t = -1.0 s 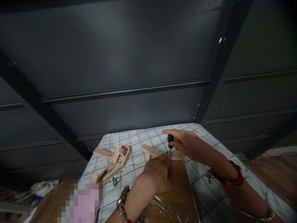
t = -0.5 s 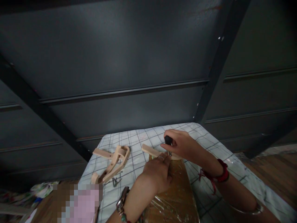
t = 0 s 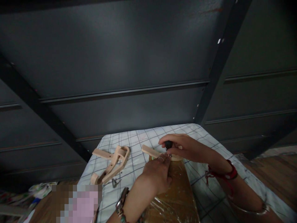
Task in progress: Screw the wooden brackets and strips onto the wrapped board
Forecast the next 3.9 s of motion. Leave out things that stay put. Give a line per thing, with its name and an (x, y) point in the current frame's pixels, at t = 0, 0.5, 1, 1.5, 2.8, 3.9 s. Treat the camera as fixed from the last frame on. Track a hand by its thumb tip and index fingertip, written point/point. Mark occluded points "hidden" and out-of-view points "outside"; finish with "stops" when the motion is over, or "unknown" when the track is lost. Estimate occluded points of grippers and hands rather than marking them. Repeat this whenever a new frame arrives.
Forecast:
right hand: (168, 150)/(159, 145) (162, 144)/(167, 144) (165, 151)/(157, 143) (160, 147)/(161, 144) (165, 149)/(168, 142) (171, 143)/(161, 137)

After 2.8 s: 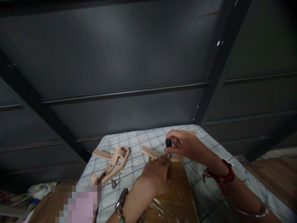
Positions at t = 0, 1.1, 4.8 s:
right hand: (165, 150)/(168, 143) (170, 144)/(161, 138) (161, 146)/(169, 145)

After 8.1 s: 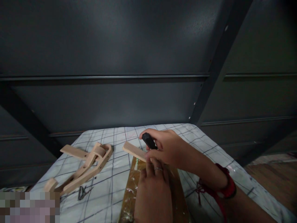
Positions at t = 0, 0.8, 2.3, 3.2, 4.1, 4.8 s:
black-handled screwdriver: (150, 142) (148, 143) (158, 140) (161, 139) (167, 144) (162, 139)
left hand: (154, 183)/(160, 164) (155, 182)/(160, 166) (153, 154)/(152, 158) (149, 151)/(153, 153) (156, 154)/(158, 154) (156, 156)/(160, 156)
right hand: (147, 152)/(142, 142) (147, 151)/(154, 150) (161, 146)/(158, 140) (161, 145)/(152, 137) (169, 141)/(158, 146) (160, 136)/(153, 131)

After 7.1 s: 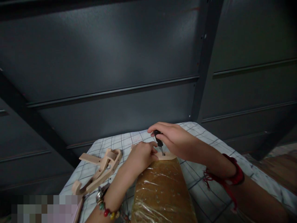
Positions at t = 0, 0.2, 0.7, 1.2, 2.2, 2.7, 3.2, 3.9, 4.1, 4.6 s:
right hand: (156, 135)/(146, 135) (149, 136)/(144, 130) (154, 136)/(148, 133) (154, 139)/(148, 135) (155, 138)/(147, 133) (159, 133)/(151, 130) (160, 133)/(149, 132) (154, 138)/(148, 136) (157, 136)/(146, 132) (158, 137)/(148, 134)

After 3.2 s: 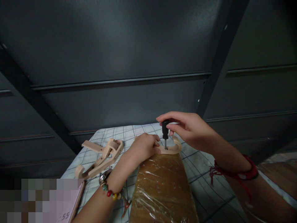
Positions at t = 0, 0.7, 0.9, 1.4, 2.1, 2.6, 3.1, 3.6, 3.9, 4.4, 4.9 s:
black-handled screwdriver: (165, 132) (163, 134) (163, 133) (164, 133) (170, 126) (174, 125) (173, 126) (173, 127) (172, 129) stops
left hand: (159, 151)/(160, 144) (158, 151)/(159, 147) (158, 151)/(159, 148) (158, 151)/(159, 147) (165, 150)/(168, 149) (169, 148)/(167, 150) (168, 149)/(166, 148) (170, 149)/(165, 149) (166, 147)/(168, 151) (162, 146)/(168, 150) (167, 141)/(165, 144)
right hand: (167, 126)/(156, 124) (160, 130)/(154, 127) (164, 129)/(153, 123) (165, 130)/(154, 126) (175, 121)/(162, 116) (178, 119)/(167, 114) (177, 119)/(166, 115) (175, 120)/(165, 116) (174, 122)/(164, 118) (172, 125)/(162, 122) (172, 124)/(162, 122)

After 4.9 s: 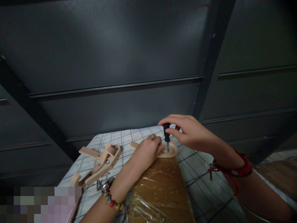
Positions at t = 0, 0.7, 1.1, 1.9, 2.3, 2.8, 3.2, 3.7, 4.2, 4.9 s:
black-handled screwdriver: (167, 134) (167, 133) (167, 131) (165, 131) (161, 132) (165, 132) (160, 132) stops
left hand: (164, 145)/(162, 148) (165, 150)/(166, 138) (165, 153)/(162, 131) (162, 152)/(160, 131) (164, 152)/(163, 137) (164, 152)/(162, 132) (163, 152)/(164, 148) (164, 152)/(164, 145) (162, 151)/(165, 148) (162, 152)/(163, 149)
right hand: (167, 128)/(158, 127) (169, 128)/(159, 126) (168, 125)/(159, 121) (166, 126)/(158, 122) (156, 130)/(155, 123) (165, 129)/(156, 121) (155, 134)/(152, 127) (159, 133)/(151, 125) (154, 134)/(153, 129) (154, 134)/(153, 128)

